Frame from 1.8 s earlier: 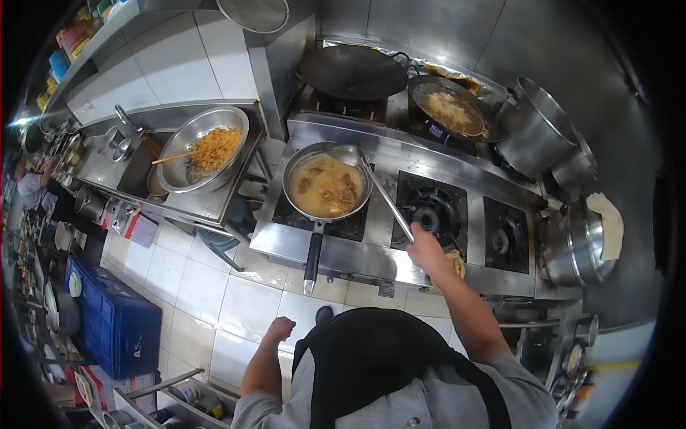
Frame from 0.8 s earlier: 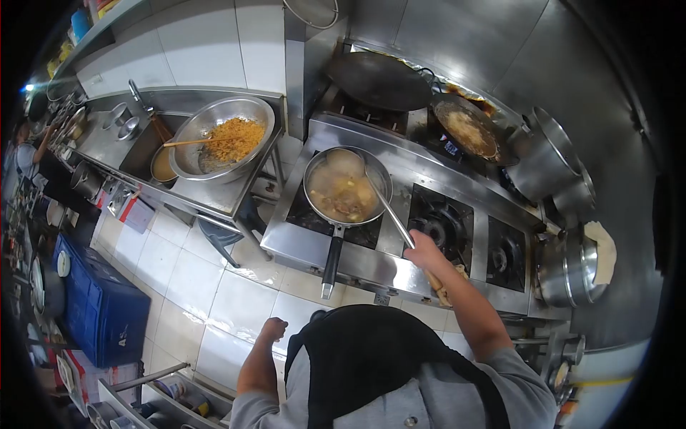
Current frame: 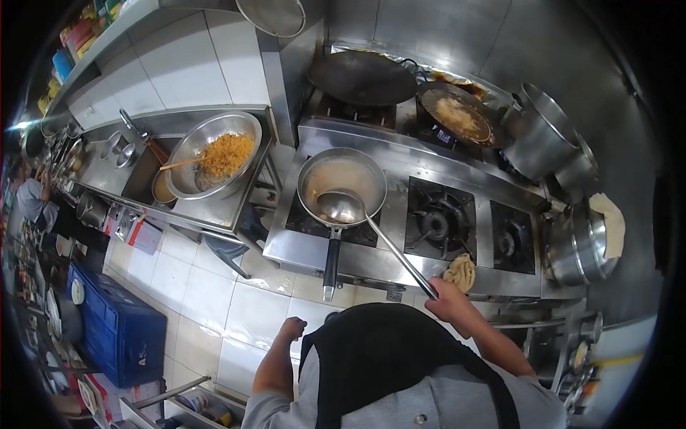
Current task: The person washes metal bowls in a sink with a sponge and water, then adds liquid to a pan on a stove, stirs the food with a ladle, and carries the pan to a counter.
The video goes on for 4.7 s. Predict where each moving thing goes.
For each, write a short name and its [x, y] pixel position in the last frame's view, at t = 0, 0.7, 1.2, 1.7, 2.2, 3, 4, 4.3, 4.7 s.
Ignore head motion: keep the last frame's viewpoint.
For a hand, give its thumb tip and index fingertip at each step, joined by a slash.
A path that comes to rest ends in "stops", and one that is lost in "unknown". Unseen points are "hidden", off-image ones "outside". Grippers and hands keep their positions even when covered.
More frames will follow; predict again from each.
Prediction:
long steel ladle with wooden handle: [390, 243] [382, 209] [383, 217] [392, 224] [515, 238] [530, 331] [600, 351] [611, 349] [610, 350]
left hand: [306, 323]/[303, 325] [298, 338]/[300, 337] [298, 338]/[299, 335] [313, 344]/[311, 342] [316, 347]/[314, 345] [409, 343]/[404, 340] [588, 331]/[592, 328] [591, 334]/[598, 328] [590, 333]/[597, 329]
right hand: [429, 299]/[433, 291] [413, 253]/[414, 242] [410, 259]/[413, 252] [420, 277]/[422, 269] [506, 314]/[511, 309] [511, 381]/[515, 377] [592, 367]/[589, 369] [607, 363]/[604, 366] [606, 367]/[604, 370]

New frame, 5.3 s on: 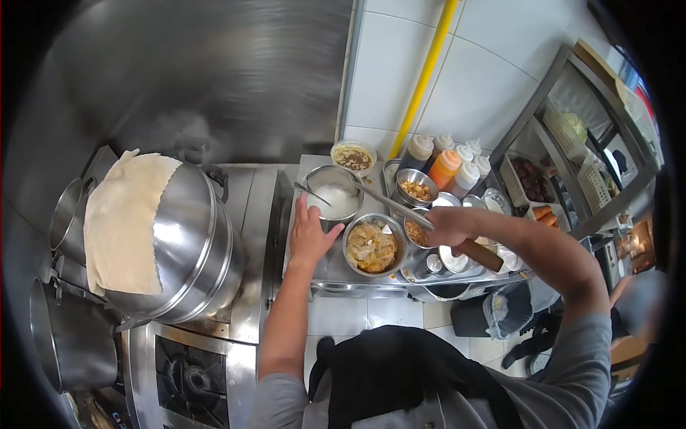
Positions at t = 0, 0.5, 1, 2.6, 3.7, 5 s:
long steel ladle with wooden handle: [402, 210] [405, 200] [398, 241] [409, 276] outside hidden
left hand: [338, 226]/[318, 215] [335, 225]/[314, 214] [311, 211]/[311, 195] [324, 206]/[325, 190] [348, 359]/[357, 343] outside
right hand: [436, 243]/[432, 237] [445, 228]/[440, 228] [427, 285]/[422, 281] [406, 310]/[410, 309] outside unknown

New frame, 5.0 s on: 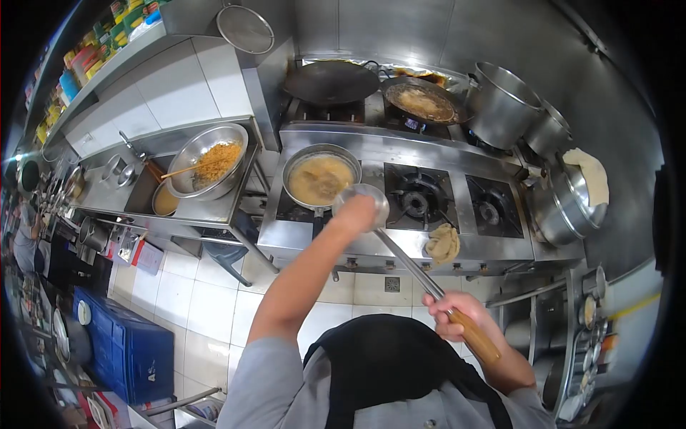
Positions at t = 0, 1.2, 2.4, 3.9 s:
long steel ladle with wooden handle: [412, 267] [379, 194] [350, 190] [368, 175]
left hand: [370, 213]/[368, 212] [417, 254]/[415, 249] [298, 341]/[296, 341] [334, 342]/[332, 337]
right hand: [440, 308]/[435, 302] [411, 219]/[415, 218] [383, 223]/[386, 220] [401, 200]/[402, 196]

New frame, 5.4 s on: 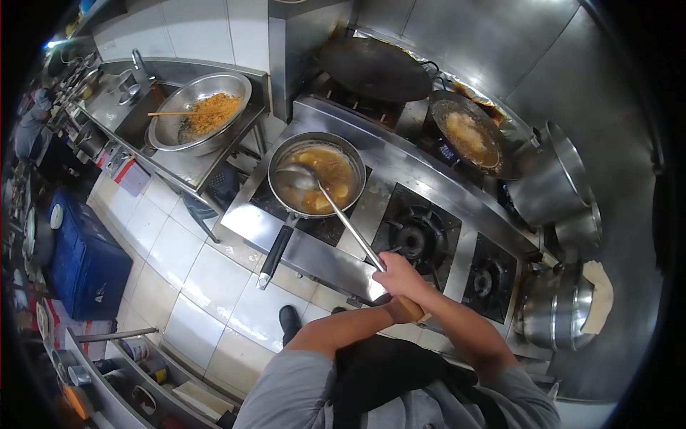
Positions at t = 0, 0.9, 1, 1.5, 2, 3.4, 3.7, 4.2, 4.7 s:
long steel ladle with wooden handle: [352, 228] [356, 229] [353, 236] [351, 258] [354, 212] [361, 197] [357, 226] [362, 193] [354, 216]
crumpled tan rag: [413, 311] [377, 286] stops
left hand: [422, 314]/[429, 305] [328, 309]/[328, 300] [289, 320]/[287, 315] [238, 325]/[237, 324] [250, 332]/[246, 330] [253, 339]/[250, 334] [254, 336]/[251, 333] [257, 330]/[254, 326] [251, 336]/[249, 336]
right hand: [378, 274]/[384, 271] [378, 280]/[384, 277] [376, 293]/[383, 291] [378, 313]/[383, 310] [375, 262]/[381, 258] [375, 243]/[380, 244] [375, 275]/[378, 279] [378, 236]/[384, 234] [389, 265]/[394, 263]

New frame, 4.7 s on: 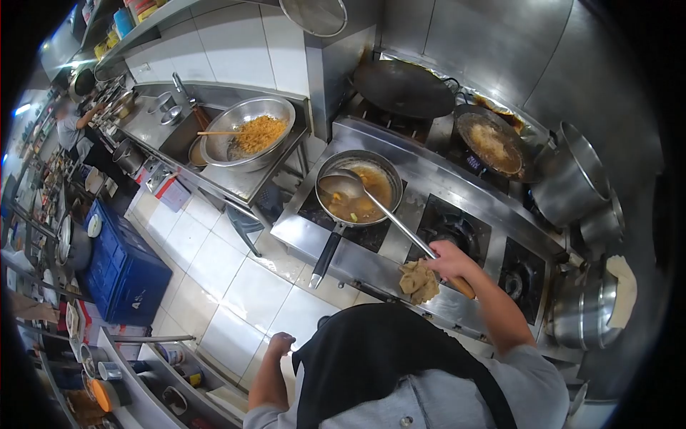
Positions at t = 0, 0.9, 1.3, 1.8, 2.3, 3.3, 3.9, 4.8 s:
long steel ladle with wooden handle: [394, 221] [401, 216] [406, 229] [407, 214] [389, 219] [393, 228] [410, 196] [399, 214]
left hand: [295, 338]/[292, 338] [294, 338]/[290, 338] [300, 330]/[298, 329] [296, 334]/[296, 333] [295, 351]/[297, 346] [292, 349]/[295, 342] [307, 332]/[304, 331] [308, 334]/[305, 331]
right hand: [426, 262]/[431, 261] [419, 263]/[424, 263] [413, 271]/[418, 272] [421, 258]/[425, 259] [406, 254]/[409, 258] [410, 270]/[415, 273] [441, 268]/[446, 264] [422, 258]/[425, 253]

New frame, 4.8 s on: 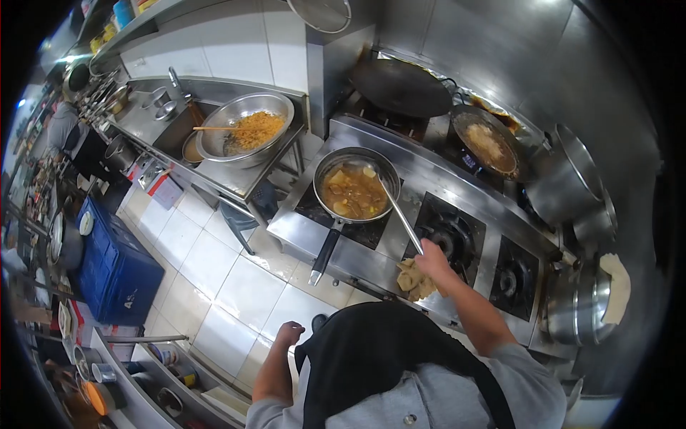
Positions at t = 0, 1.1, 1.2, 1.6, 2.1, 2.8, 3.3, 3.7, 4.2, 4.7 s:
long steel ladle with wooden handle: [398, 211] [395, 225] [390, 228] [399, 199] [402, 221] [405, 242] [387, 232] [366, 242] [326, 308] [300, 379]
steel frying pan with black handle: [356, 186] [356, 186] [355, 186] [355, 185] [357, 186] [355, 190] [330, 207] [306, 249] [256, 334] [227, 369]
left hand: [305, 332]/[302, 330] [323, 251]/[332, 258] [335, 254]/[336, 260] [342, 256]/[333, 261] [342, 256]/[336, 261] [363, 268]/[356, 271] [334, 296]/[324, 297] [341, 344]/[332, 348] [337, 389]/[331, 397] [308, 415]/[304, 422]
right hand: [420, 255]/[423, 250] [410, 263]/[413, 264] [406, 273]/[409, 276] [421, 242]/[424, 239] [447, 252]/[444, 245] [414, 284]/[414, 283] [422, 289]/[425, 285] [408, 277]/[410, 272] [391, 313]/[387, 306] [359, 392]/[363, 388]

